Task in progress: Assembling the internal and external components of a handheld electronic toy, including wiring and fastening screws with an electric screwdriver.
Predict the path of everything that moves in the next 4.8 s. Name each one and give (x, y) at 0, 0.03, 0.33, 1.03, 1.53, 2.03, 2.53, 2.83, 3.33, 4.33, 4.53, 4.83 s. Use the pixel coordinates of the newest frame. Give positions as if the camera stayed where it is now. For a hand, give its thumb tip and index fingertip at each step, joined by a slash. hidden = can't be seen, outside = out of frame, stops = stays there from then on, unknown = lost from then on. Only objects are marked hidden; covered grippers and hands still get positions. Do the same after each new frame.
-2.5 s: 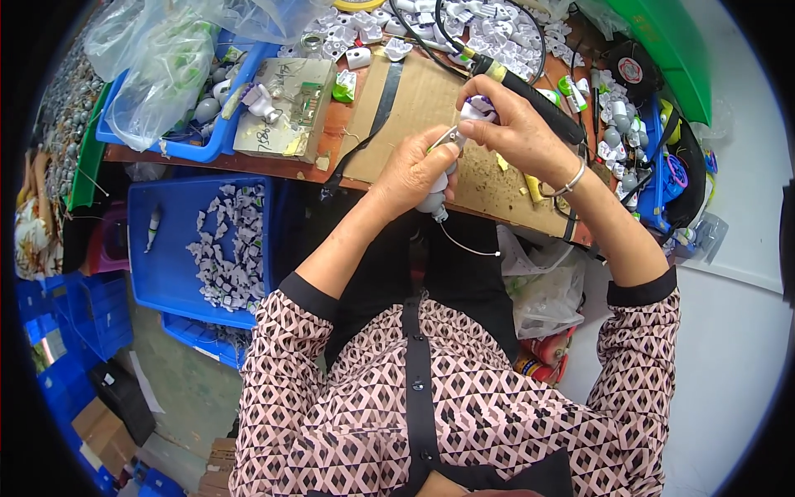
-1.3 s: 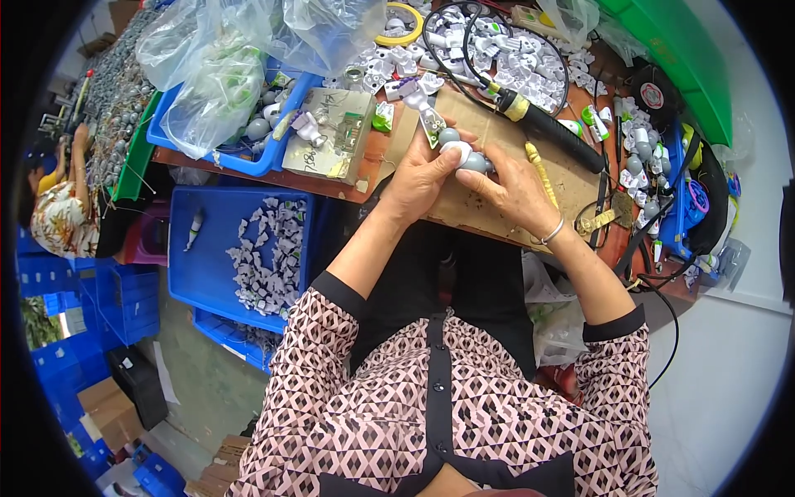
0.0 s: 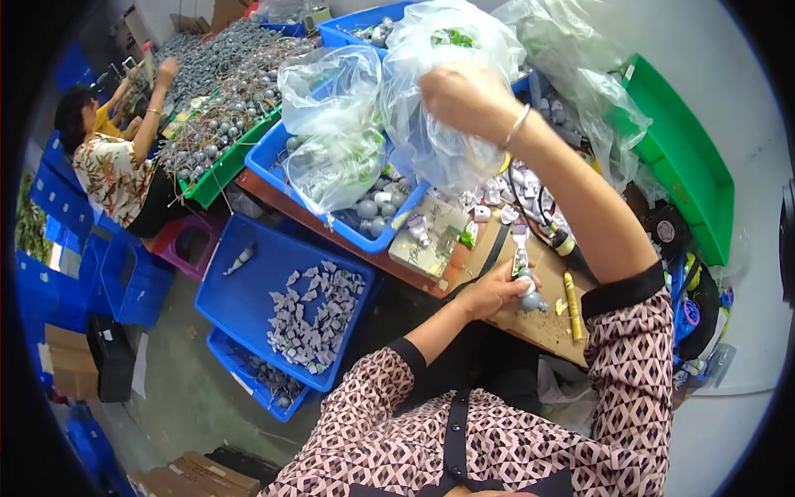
white, grey and green toy arm with wire: (523, 270) (525, 269) (536, 278) (529, 270) (527, 274) (537, 286) (538, 291) (537, 292) (536, 291) (524, 298) (520, 307) (521, 308)
white and green plastic shell cover: hidden hidden hidden hidden (555, 297) (549, 289) (548, 290) (546, 291) (541, 287) hidden hidden hidden
left hand: (529, 283)/(535, 266) (529, 283)/(535, 266) (540, 286)/(545, 268) (536, 284)/(538, 266) (531, 287)/(539, 267) (541, 305)/(549, 274) (542, 311)/(546, 278) (541, 312)/(545, 280) (541, 311)/(541, 282) (527, 311)/(534, 290) (525, 316)/(522, 301) (528, 316)/(521, 304)
right hand: (444, 96)/(441, 96) (455, 81)/(452, 81) (467, 36)/(459, 34) (528, 86)/(528, 77) (555, 299)/(563, 292) (552, 287)/(548, 281) (552, 287)/(549, 283) (550, 287)/(548, 285) (543, 284)/(545, 281) (543, 308)/(547, 304) (540, 309)/(537, 322) (534, 324)/(546, 312)

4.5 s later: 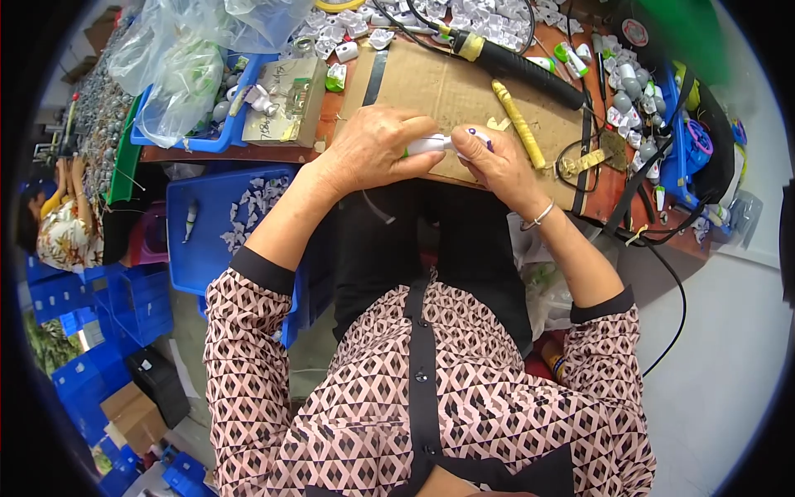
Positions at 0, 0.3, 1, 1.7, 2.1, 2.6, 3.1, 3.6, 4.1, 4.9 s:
white, grey and green toy arm with wire: (422, 145) (420, 146) (376, 146) (400, 140) (409, 138) (395, 139) (358, 161) (355, 162) (384, 144) (381, 147)
left hand: (433, 156)/(423, 136) (435, 154)/(422, 141) (377, 111)/(404, 144) (426, 151)/(412, 136) (425, 151)/(413, 132) (409, 145)/(395, 135) (340, 129)/(377, 150) (336, 126)/(373, 152) (406, 153)/(391, 135) (395, 146)/(390, 150)
right hand: (451, 140)/(461, 160) (447, 162)/(462, 142) (468, 76)/(439, 86) (439, 136)/(436, 120) (441, 133)/(442, 127) (427, 126)/(428, 128) (434, 88)/(410, 110) (417, 127)/(402, 143) (425, 131)/(415, 133) (425, 112)/(411, 118)

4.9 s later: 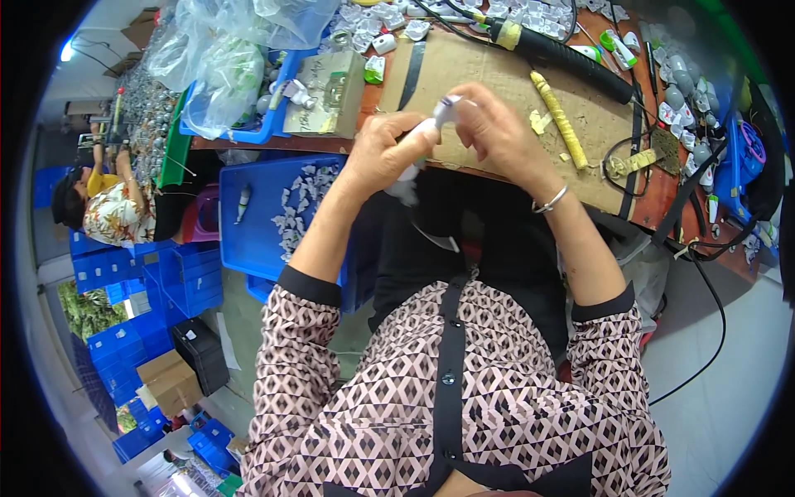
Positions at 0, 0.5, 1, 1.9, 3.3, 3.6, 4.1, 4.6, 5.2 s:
white, grey and green toy arm with wire: (420, 139) (382, 152) (412, 144) (479, 127) (435, 144) (431, 146) (454, 158) (453, 159) (421, 152)
left hand: (434, 138)/(431, 142) (356, 120)/(399, 140) (400, 109)/(432, 131) (497, 150)/(481, 93) (449, 145)/(433, 140) (447, 145)/(436, 137) (476, 172)/(454, 133) unknown
right hand: (460, 104)/(450, 110) (465, 107)/(450, 126) (465, 118)/(450, 129) (500, 100)/(471, 91) (462, 120)/(460, 113) (457, 117)/(452, 114) (460, 100)/(444, 104) (457, 103)/(443, 105) (457, 142)/(463, 130)

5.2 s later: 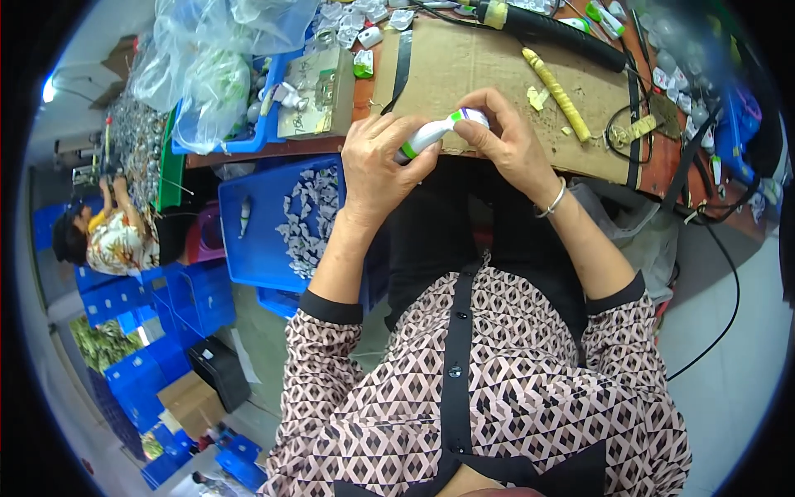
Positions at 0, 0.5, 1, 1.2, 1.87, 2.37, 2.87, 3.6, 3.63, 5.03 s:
white, grey and green toy arm with wire: (420, 140) (426, 142) (504, 123) (562, 130) (525, 123) (434, 105) (419, 96) (456, 91) (457, 92) (470, 93)
black electric screwdriver: (559, 35) (559, 35) (559, 35) (559, 35) (559, 35) (547, 26) outside outside outside outside
left hand: (431, 142)/(424, 125) (442, 146)/(433, 128) (510, 142)/(503, 85) (493, 133)/(490, 93) (496, 140)/(490, 100) (429, 100)/(459, 84) (408, 77)/(429, 74) (453, 73)/(474, 77) (453, 73)/(474, 77) (484, 85)/(484, 75)
right hand: (455, 126)/(459, 113) (467, 126)/(465, 107) (526, 105)/(502, 93) (584, 100)/(557, 101) (541, 101)/(520, 92) (530, 32)/(538, 6) unknown

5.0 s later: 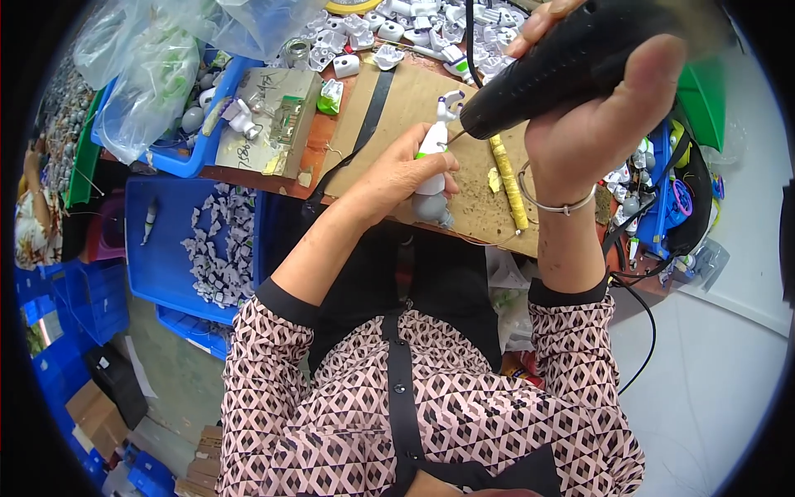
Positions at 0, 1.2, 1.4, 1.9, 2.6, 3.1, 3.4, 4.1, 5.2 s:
white, grey and green toy arm with wire: (434, 159) (430, 161) (429, 159) (427, 158) (427, 160) (421, 163) (423, 164) (410, 158) (383, 195)
black electric screwdriver: (578, 62) (550, 49) (558, 52) (581, 64) (568, 56) (557, 59) (545, 47) (577, 92) (546, 152)
yellow tape-wrapped hand screwdriver: (508, 181) (508, 181) (508, 181) (508, 181) (508, 181) (508, 181) (508, 181) (508, 181) (559, 121)
left hand: (454, 159)/(450, 140) (441, 148)/(450, 143) (430, 142)/(448, 144) (426, 137)/(446, 142) (434, 149)/(447, 146) (438, 161)/(447, 147) (439, 159)/(449, 147) (424, 177)/(423, 133) (394, 212)/(390, 159)
right hand: (697, 37)/outside (682, 28)/outside (684, 33)/outside (700, 57)/outside (689, 61)/outside (690, 3)/outside outside (583, 45)/(566, 27) (560, 149)/(567, 129)

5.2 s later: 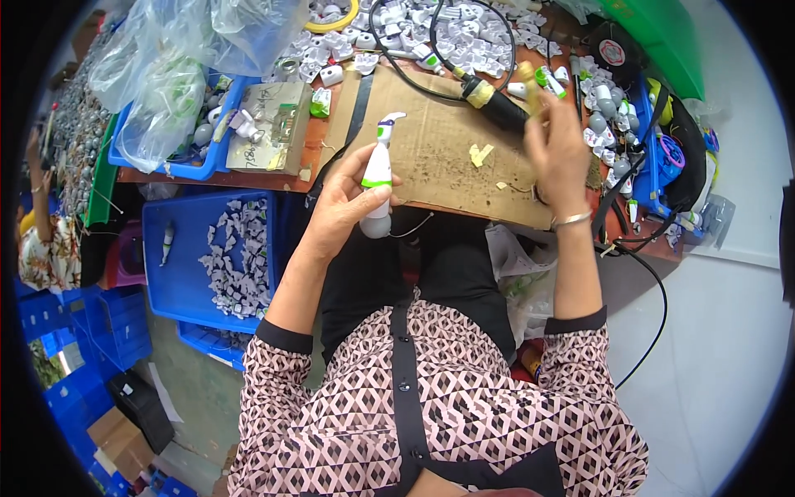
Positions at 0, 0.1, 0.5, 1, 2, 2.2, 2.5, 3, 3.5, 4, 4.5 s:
white, grey and green toy arm with wire: (378, 179) (385, 179) (410, 206) (422, 210) (393, 146) (392, 149) (395, 152) (403, 151) (439, 148) (421, 149) (422, 149)
black electric screwdriver: (507, 112) (507, 112) (507, 112) (507, 112) (507, 112) (507, 112) (507, 112) (520, 115) (594, 76) (555, 48) (553, 56)
yellow tape-wrapped hand screwdriver: (532, 94) (552, 99) (551, 108) (551, 108) (551, 108) (551, 108) (551, 108) (551, 108) (551, 108) hidden hidden
left hand: (388, 191)/(383, 149) (397, 192)/(393, 150) (418, 224)/(431, 193) (425, 216)/(419, 203) (416, 155)/(394, 115) (415, 159)/(395, 119) (391, 146)/(391, 120) (389, 129)/(416, 119) (459, 162)/(443, 124) (423, 141)/(444, 130) (438, 147)/(441, 137)
right hand: (537, 119)/(540, 99) (562, 108)/(564, 92) (455, 224)/(446, 177) (446, 209)/(444, 202) (409, 174)/(405, 146) (404, 179)/(403, 151) (439, 157)/(452, 123) (507, 120)/(511, 83) (674, 77)/(604, 11) (619, 2)/outside (580, 98)/(562, 133)

